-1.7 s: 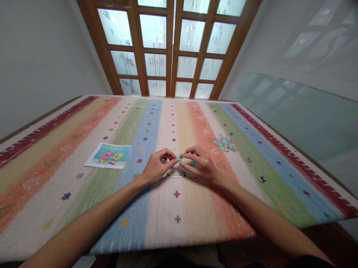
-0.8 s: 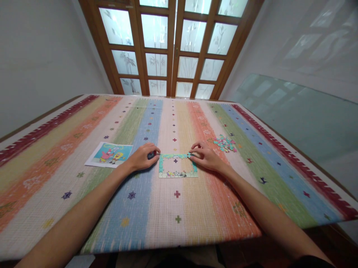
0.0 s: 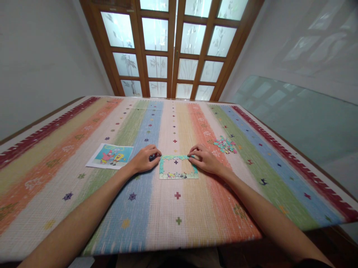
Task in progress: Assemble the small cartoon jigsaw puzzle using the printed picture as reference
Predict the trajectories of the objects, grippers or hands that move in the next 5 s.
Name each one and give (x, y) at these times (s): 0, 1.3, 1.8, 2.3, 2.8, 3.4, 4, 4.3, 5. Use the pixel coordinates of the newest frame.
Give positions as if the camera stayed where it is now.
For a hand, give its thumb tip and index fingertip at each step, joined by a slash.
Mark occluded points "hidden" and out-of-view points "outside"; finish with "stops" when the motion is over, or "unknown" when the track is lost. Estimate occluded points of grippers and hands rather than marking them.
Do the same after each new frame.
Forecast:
left hand: (159, 158)/(160, 158) (159, 158)/(160, 158) (159, 157)/(161, 158) (159, 157)/(161, 158) (159, 157)/(160, 158) (159, 157)/(161, 155) (163, 177)/(165, 151) stops
right hand: (190, 159)/(187, 159) (194, 161)/(194, 159) (194, 160)/(193, 159) (194, 157)/(193, 159) (193, 156)/(193, 158) (193, 155)/(192, 157) (195, 179)/(190, 152) stops

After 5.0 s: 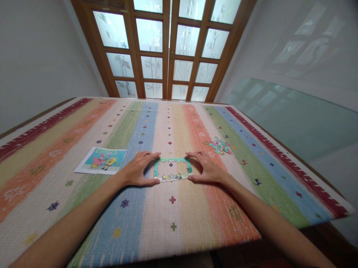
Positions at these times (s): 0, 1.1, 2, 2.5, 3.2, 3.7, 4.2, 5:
left hand: (158, 182)/(162, 156) (159, 179)/(162, 163) (156, 177)/(161, 163) (157, 185)/(161, 160) (153, 171)/(159, 161) (153, 171)/(157, 169) (155, 175)/(161, 166) (155, 177)/(162, 164)
right hand: (190, 179)/(184, 154) (192, 176)/(187, 170) (192, 175)/(191, 176) (193, 185)/(187, 159) (193, 184)/(186, 159) (192, 183)/(186, 164) stops

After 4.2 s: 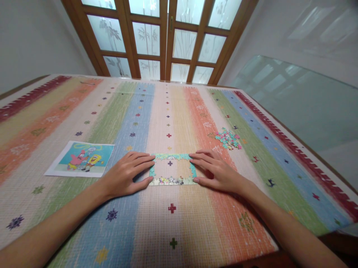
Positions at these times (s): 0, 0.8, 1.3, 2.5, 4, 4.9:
left hand: (150, 177)/(158, 166) (150, 179)/(159, 162) (150, 178)/(159, 160) (151, 179)/(156, 156) (152, 184)/(154, 153) (152, 183)/(155, 155)
right hand: (195, 180)/(188, 162) (193, 181)/(186, 160) (193, 180)/(186, 159) (195, 177)/(190, 153) stops

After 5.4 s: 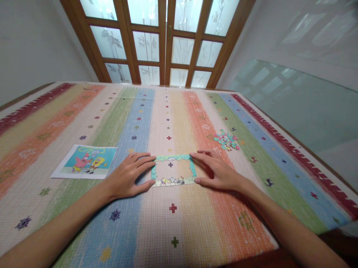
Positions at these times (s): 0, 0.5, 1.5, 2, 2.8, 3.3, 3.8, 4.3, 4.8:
right hand: (196, 180)/(190, 156) (196, 180)/(190, 156) (197, 178)/(189, 163) (197, 178)/(188, 165) (197, 178)/(187, 164) (197, 178)/(188, 164) (197, 180)/(190, 155) (196, 180)/(192, 153) (198, 171)/(192, 154)

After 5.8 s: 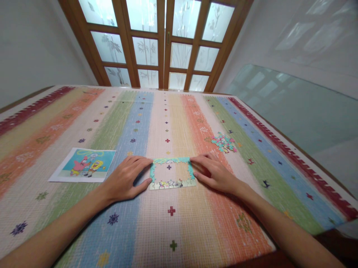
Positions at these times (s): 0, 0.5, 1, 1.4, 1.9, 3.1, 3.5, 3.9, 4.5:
left hand: (149, 179)/(154, 164) (148, 176)/(153, 164) (148, 176)/(152, 165) (148, 171)/(143, 176) (147, 172)/(136, 182) stops
right hand: (196, 173)/(188, 162) (195, 172)/(187, 165) (205, 161)/(200, 160) (227, 148)/(225, 146) (229, 150)/(224, 150) (225, 151)/(226, 154) (227, 147)/(226, 154) (225, 148)/(225, 149) (235, 151)/(230, 148)

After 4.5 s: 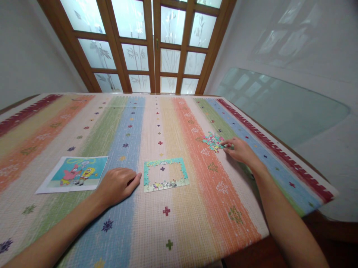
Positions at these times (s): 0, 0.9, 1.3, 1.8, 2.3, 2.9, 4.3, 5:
small inner puzzle piece: hidden hidden hidden hidden hidden (216, 142) (208, 148) (191, 169)
right hand: (225, 149)/(220, 146) (232, 146)/(231, 148) (225, 145)/(223, 145) (223, 148)/(218, 149) (218, 145)/(211, 143) (218, 144)/(214, 144) (210, 146)/(209, 149) (193, 170)/(193, 170)

